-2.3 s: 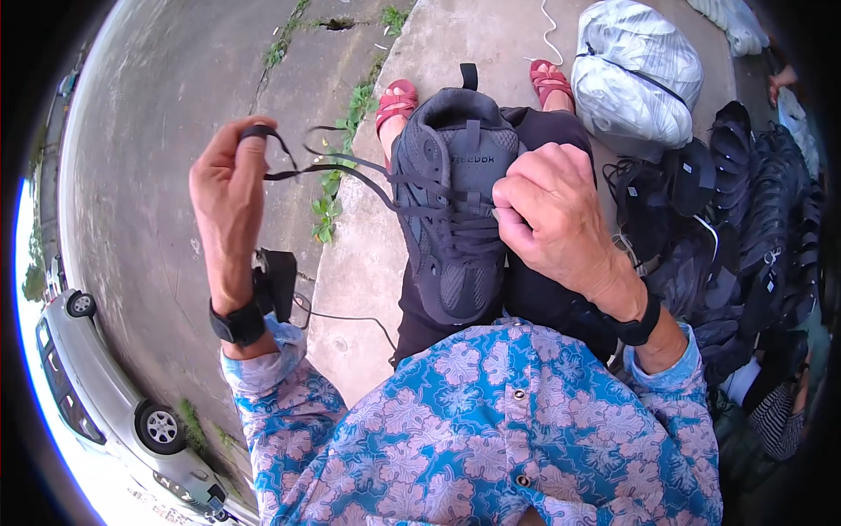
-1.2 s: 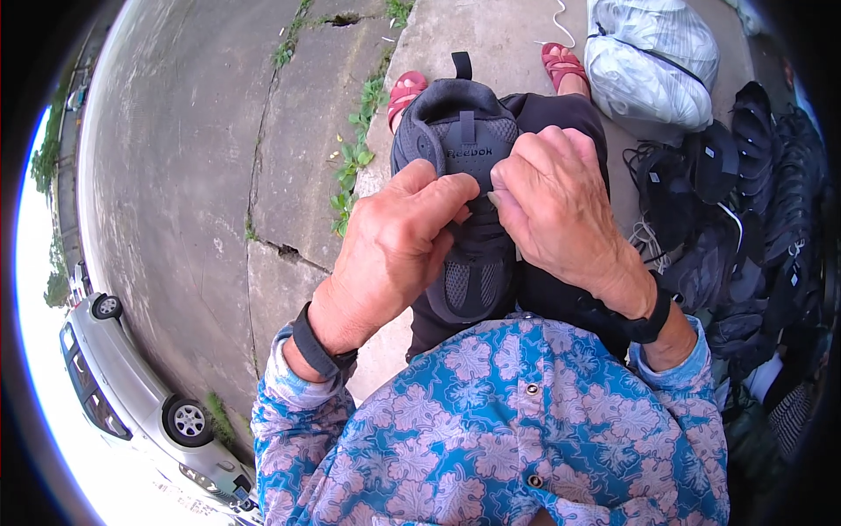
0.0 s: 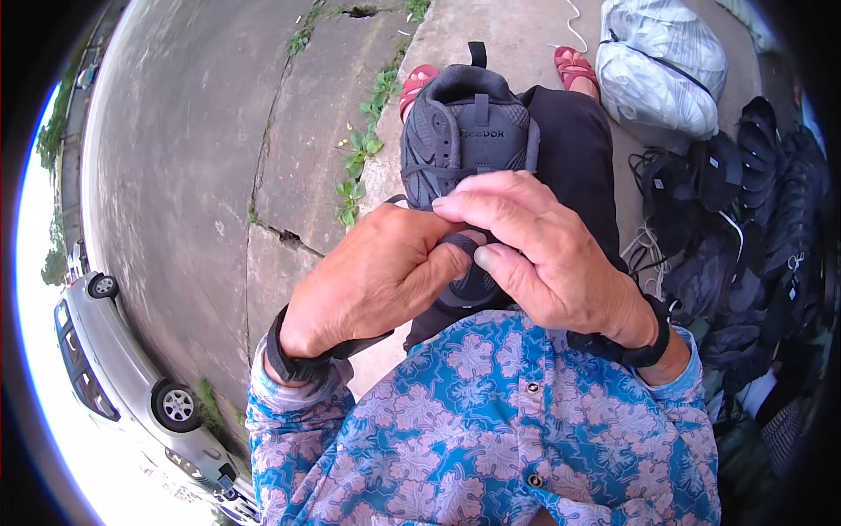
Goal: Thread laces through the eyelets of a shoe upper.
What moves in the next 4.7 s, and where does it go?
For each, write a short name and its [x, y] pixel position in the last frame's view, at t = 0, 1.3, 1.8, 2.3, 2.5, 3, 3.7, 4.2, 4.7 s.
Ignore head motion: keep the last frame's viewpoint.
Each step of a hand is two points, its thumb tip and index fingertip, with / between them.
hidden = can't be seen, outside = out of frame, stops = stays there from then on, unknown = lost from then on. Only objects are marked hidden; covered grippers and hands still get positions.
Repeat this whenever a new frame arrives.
dark grey sneaker upper: [469, 168] [471, 184] [473, 184] [474, 181] [472, 182] [475, 178] [476, 182] stops
dark flat shoelace: [444, 179] [477, 197] [481, 196] [485, 195] [484, 197] [490, 198] [486, 196] [496, 197] [486, 196]
left hand: [465, 235]/[455, 252] [455, 189]/[445, 176] [454, 189]/[450, 174] [462, 192]/[458, 177] [469, 192]/[462, 180] [477, 189]/[471, 179] [460, 187]/[450, 180] [480, 189]/[475, 177] [455, 180]/[450, 157]
right hand: [484, 249]/[459, 203] [507, 178]/[516, 176] [509, 175]/[518, 176] [508, 179]/[517, 177] [506, 179]/[515, 176] [506, 181]/[515, 175] [511, 181]/[512, 168] [516, 179]/[520, 170] [527, 193]/[536, 191]

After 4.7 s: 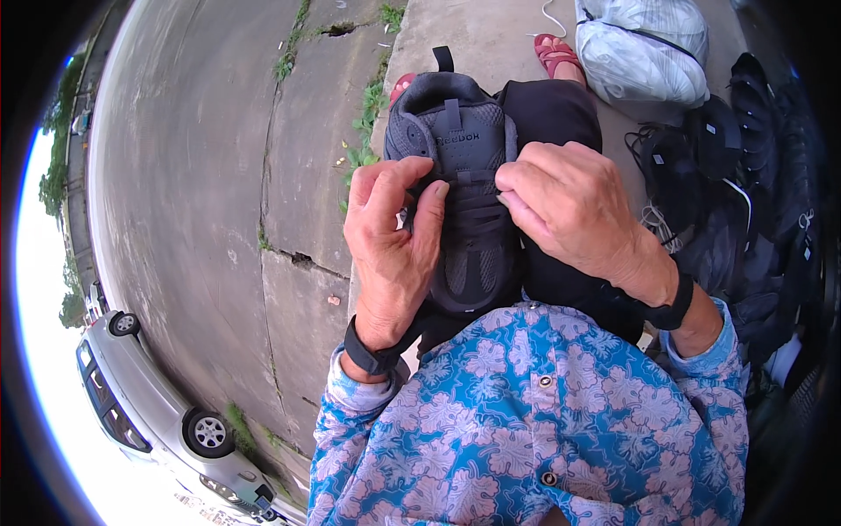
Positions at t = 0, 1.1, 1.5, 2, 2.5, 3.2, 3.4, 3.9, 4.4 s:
left hand: [439, 189]/[429, 166] [351, 168]/[347, 157] [383, 159]/[381, 142] [365, 175]/[385, 191] [365, 184]/[382, 189] [420, 200]/[413, 186] [438, 211]/[427, 193] [440, 210]/[436, 191] [441, 179]/[433, 167]
right hand: [512, 191]/[520, 188] [622, 163]/[627, 160] [568, 180]/[573, 152] [709, 179]/[717, 177] [542, 191]/[542, 167] [515, 175]/[502, 161] [525, 177]/[511, 166] [518, 190]/[491, 179] [508, 181]/[512, 176]

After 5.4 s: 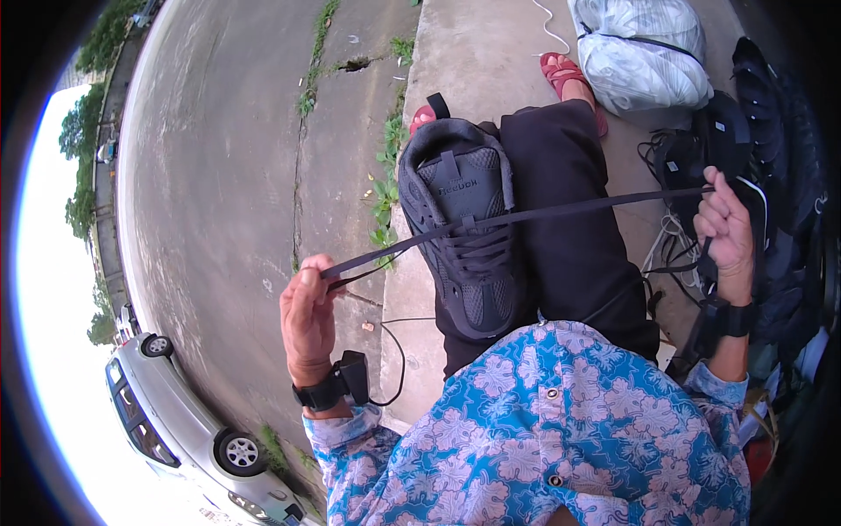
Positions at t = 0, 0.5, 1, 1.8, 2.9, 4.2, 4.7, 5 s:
dark flat shoelace: [476, 230] [473, 230] [464, 237] [470, 237] [477, 232] [469, 208] [473, 210] [455, 232]
left hand: [305, 273]/[327, 291] [167, 380]/[172, 381] [204, 356]/[210, 353] [347, 248]/[344, 223] [380, 246]/[388, 248] [431, 247]/[435, 251] [433, 251]/[436, 253] [403, 247]/[409, 248]
right hand: [720, 174]/[710, 172] [774, 223]/[772, 201] [557, 177]/[538, 159] [530, 216]/[537, 214] [532, 206]/[540, 208] unknown

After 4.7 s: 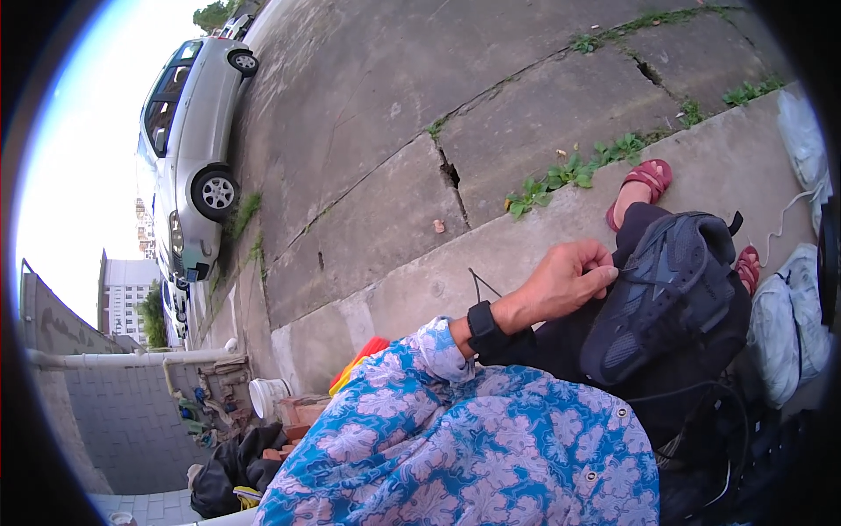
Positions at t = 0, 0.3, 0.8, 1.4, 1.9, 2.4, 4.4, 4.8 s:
dark flat shoelace: [665, 287] [660, 293] [662, 304] [672, 306] [666, 304] [680, 303] [667, 302] [668, 301]
left hand: [613, 272]/[608, 274] [627, 255]/[618, 257] [652, 276]/[642, 275] [669, 284]/[657, 281] [662, 284]/[645, 287] [571, 130]/[594, 148] [668, 254]/[671, 230] [654, 256]/[658, 231]

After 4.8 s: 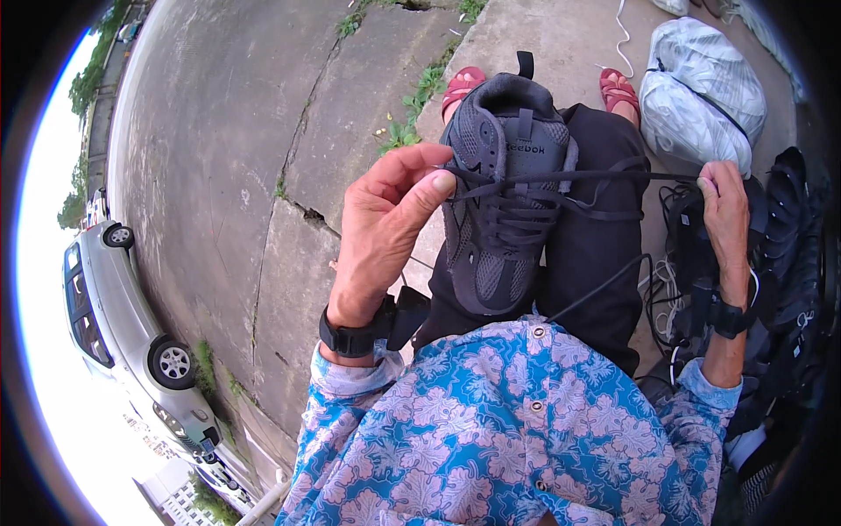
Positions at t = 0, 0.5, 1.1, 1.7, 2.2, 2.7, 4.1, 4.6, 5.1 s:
dark grey sneaker upper: [505, 192] [505, 192] [505, 192] [511, 176] [509, 177] [510, 183] stops
dark flat shoelace: [523, 191] [523, 192] [534, 198] [572, 197] [570, 196] [558, 193] [617, 195] [533, 190] [629, 212]
left hand: [446, 174]/[443, 146] [437, 164]/[446, 122] [431, 153]/[460, 149] [557, 195]/[554, 179] [549, 187]/[550, 183] [526, 197]/[532, 191] [577, 183]/[576, 188] [520, 74]/[522, 88] [586, 208]/[595, 185]
right hand: [706, 178]/[711, 175] [697, 181]/[700, 177] [755, 196]/[755, 194] [596, 202]/[603, 195] [582, 203]/[590, 196] [570, 201]/[576, 186] unknown

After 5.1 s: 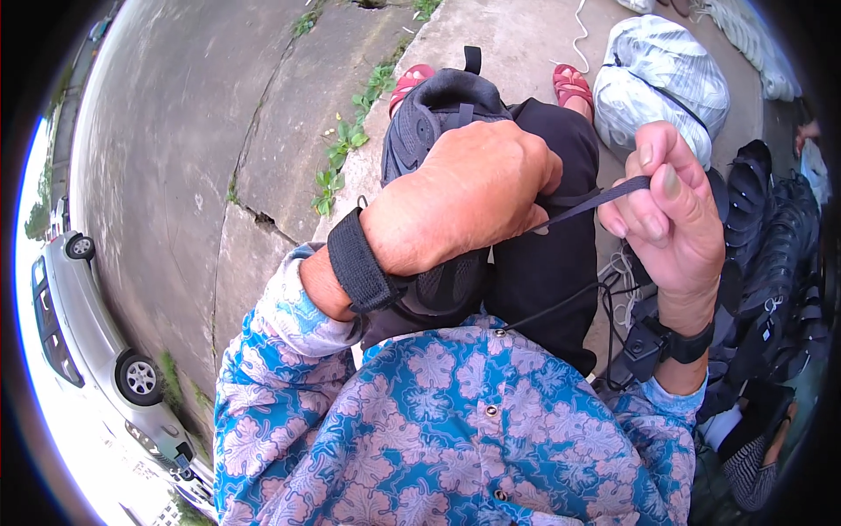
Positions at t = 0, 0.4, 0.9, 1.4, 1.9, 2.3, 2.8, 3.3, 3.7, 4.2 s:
dark grey sneaker upper: [444, 187] [444, 187] [444, 187] [444, 187] [444, 187] [444, 185] [442, 190] [435, 193] [422, 199] [417, 204]
dark flat shoelace: [572, 208] [482, 186] [458, 184] [449, 195] [446, 201] [449, 198] [451, 200] [458, 197] [445, 205] [447, 210]
left hand: [527, 205]/[537, 181] [429, 110]/[449, 121] [196, 138]/[212, 122] [126, 219]/[136, 204] [152, 192]/[162, 177] [342, 146]/[364, 159] [395, 167]/[390, 178] [409, 154]/[395, 178] [403, 158]/[398, 187] [411, 160]/[409, 188]
right hand: [674, 166]/[647, 161] [734, 203]/[733, 188] [738, 273]/[746, 251] [556, 183]/[558, 178] [515, 188]/[525, 192] [513, 191]/[520, 192] [517, 188]/[519, 184] [527, 182]/[527, 174] [455, 157]/[437, 143] [470, 148]/[465, 139]

